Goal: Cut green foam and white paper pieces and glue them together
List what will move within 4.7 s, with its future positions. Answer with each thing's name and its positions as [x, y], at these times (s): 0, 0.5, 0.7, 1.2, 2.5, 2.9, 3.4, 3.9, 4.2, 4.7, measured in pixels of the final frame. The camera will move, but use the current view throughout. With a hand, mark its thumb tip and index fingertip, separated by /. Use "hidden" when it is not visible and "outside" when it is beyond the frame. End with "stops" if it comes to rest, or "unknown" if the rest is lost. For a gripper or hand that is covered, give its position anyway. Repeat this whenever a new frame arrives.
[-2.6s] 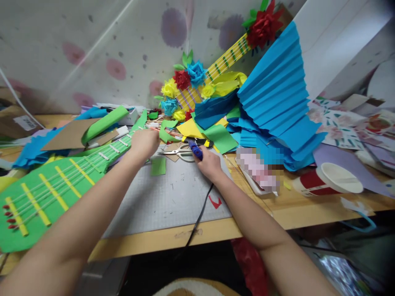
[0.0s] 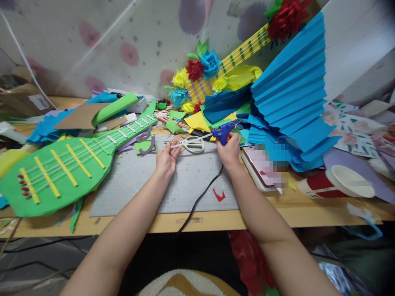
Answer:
blue hot glue gun: [224, 132] [229, 129] [228, 130] [230, 129] [193, 152] [190, 152] stops
long white glue stick: [191, 140] [197, 139] [198, 139] [207, 137] [239, 134] [239, 130] [240, 128] stops
left hand: [169, 144]/[170, 143] [176, 146]/[175, 141] [178, 144]/[179, 140] [186, 150]/[181, 131] [169, 158]/[168, 157] [169, 158]/[168, 156] [170, 157]/[168, 156] [168, 157]/[168, 157] [168, 158]/[167, 159] [168, 160]/[168, 161]
right hand: [219, 141]/[227, 134] [223, 139]/[231, 131] [222, 140]/[230, 132] [223, 134]/[230, 133] [189, 156]/[196, 165] [186, 159]/[195, 166] stops

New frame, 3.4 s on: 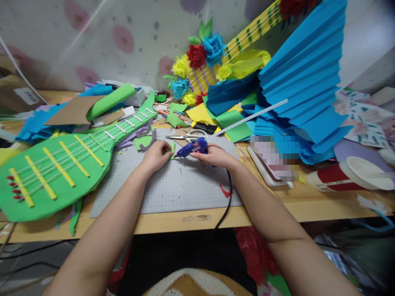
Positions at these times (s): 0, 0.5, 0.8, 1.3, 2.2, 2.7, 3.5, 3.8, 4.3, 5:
blue hot glue gun: [194, 147] [193, 146] [193, 146] [193, 145] [193, 143] [193, 141] [205, 136] [207, 133] stops
long white glue stick: [251, 118] [249, 118] [248, 118] [249, 118] [251, 120] [252, 121] [264, 133] [263, 135] stops
left hand: [172, 153]/[171, 152] [171, 153]/[170, 152] [171, 153]/[170, 154] [171, 156]/[171, 157] [171, 156]/[170, 157] [171, 156]/[170, 157] [174, 154]/[176, 148] [172, 154]/[176, 143] [173, 155]/[176, 146] [178, 171]/[175, 155]
right hand: [191, 155]/[199, 160] [189, 154]/[200, 160] [189, 153]/[201, 160] [189, 152]/[200, 159] [190, 150]/[195, 154] [189, 147]/[193, 150] [199, 140]/[204, 152] [203, 137]/[206, 149] [204, 136]/[206, 147] [205, 135]/[206, 144]

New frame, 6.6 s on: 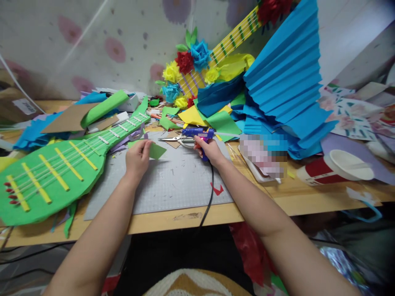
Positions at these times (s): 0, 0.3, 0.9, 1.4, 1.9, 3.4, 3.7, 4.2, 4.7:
blue hot glue gun: [199, 133] [197, 135] [196, 136] [196, 136] [196, 137] [187, 149] stops
long white glue stick: [251, 136] [247, 136] [245, 135] [245, 135] [244, 134] [238, 121] stops
small green foam rectangle: [156, 151] [161, 159] [160, 164] [160, 164] [161, 164] [164, 156] stops
left hand: [151, 142]/[155, 145] [158, 145]/[160, 149] [165, 148]/[165, 153] [163, 147]/[164, 153] [164, 150]/[164, 149] stops
right hand: [195, 136]/[196, 146] [192, 138]/[194, 148] [191, 139]/[193, 150] [191, 139]/[194, 149] [191, 142]/[195, 151] [184, 157]/[191, 159] stops

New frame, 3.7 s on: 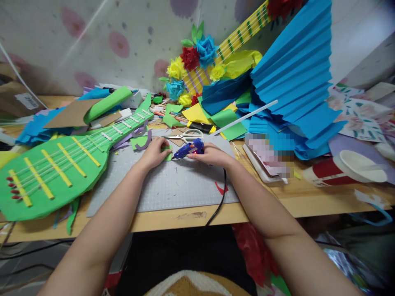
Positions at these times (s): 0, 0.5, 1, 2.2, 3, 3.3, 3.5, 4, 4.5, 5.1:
blue hot glue gun: [191, 147] [191, 147] [191, 148] [190, 144] [190, 142] [190, 141] [190, 140] [198, 136] [203, 132] [202, 133]
long white glue stick: [243, 118] [243, 118] [242, 118] [242, 120] [243, 121] [243, 121] [243, 124] [259, 133] stops
right hand: [188, 156]/[192, 157] [188, 156]/[192, 157] [188, 156]/[192, 158] [187, 151]/[192, 154] [186, 148]/[188, 147] [186, 147]/[186, 145] [186, 146]/[186, 144] [192, 141]/[193, 139] [198, 137]/[200, 144] [197, 139]/[197, 141]

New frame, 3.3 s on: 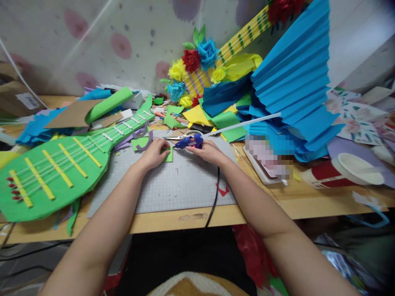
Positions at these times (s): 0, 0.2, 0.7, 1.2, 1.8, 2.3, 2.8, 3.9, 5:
blue hot glue gun: [191, 142] [191, 141] [200, 137] [205, 133] [204, 135] [204, 134] [205, 135] [224, 136] [224, 140]
long white glue stick: [244, 124] [244, 126] [260, 136] [262, 138] [261, 137] [261, 137] [261, 138] [284, 133] [283, 142]
left hand: [169, 151]/[169, 149] [169, 151]/[169, 149] [171, 147]/[170, 148] [169, 152]/[174, 148] [174, 153]/[174, 147] [175, 159]/[172, 147] [175, 156]/[172, 147] [163, 137]/[166, 146] [175, 149]/[165, 143]
right hand: [187, 148]/[187, 146] [187, 147]/[187, 145] [194, 143]/[194, 140] [199, 139]/[201, 145] [198, 140]/[198, 143] [199, 140]/[202, 148] [199, 140]/[202, 149] [217, 142]/[221, 145] [176, 155]/[180, 148]

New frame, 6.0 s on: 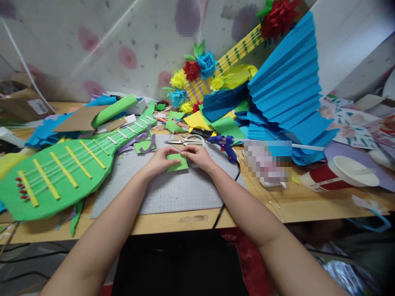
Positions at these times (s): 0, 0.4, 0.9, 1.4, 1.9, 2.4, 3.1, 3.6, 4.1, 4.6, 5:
small green foam rectangle: [177, 162] [170, 153] [169, 148] [175, 155] [165, 148] [166, 148] [168, 148] [168, 149] [168, 149] [166, 147] [164, 148]
white-handled scissors: [188, 141] [188, 142] [189, 143] [183, 145] [187, 145] [182, 153] [184, 153] [184, 154] [184, 153] [186, 149] [184, 153]
left hand: [182, 160]/[178, 152] [172, 152]/[170, 143] [170, 152]/[173, 150] [179, 164]/[178, 146] [173, 155]/[163, 142] [172, 156]/[161, 143] [173, 155]/[163, 144] [173, 156]/[163, 146] [174, 156]/[164, 145] [172, 152]/[163, 140] [171, 153]/[161, 145]
right hand: [181, 153]/[180, 154] [190, 144]/[187, 142] [182, 149]/[186, 152] [179, 155]/[183, 146] [180, 154]/[187, 144] [175, 165]/[184, 155] [178, 164]/[185, 156] [178, 164]/[186, 157] [179, 162]/[186, 156] [183, 157]/[189, 152] [180, 163]/[185, 155]

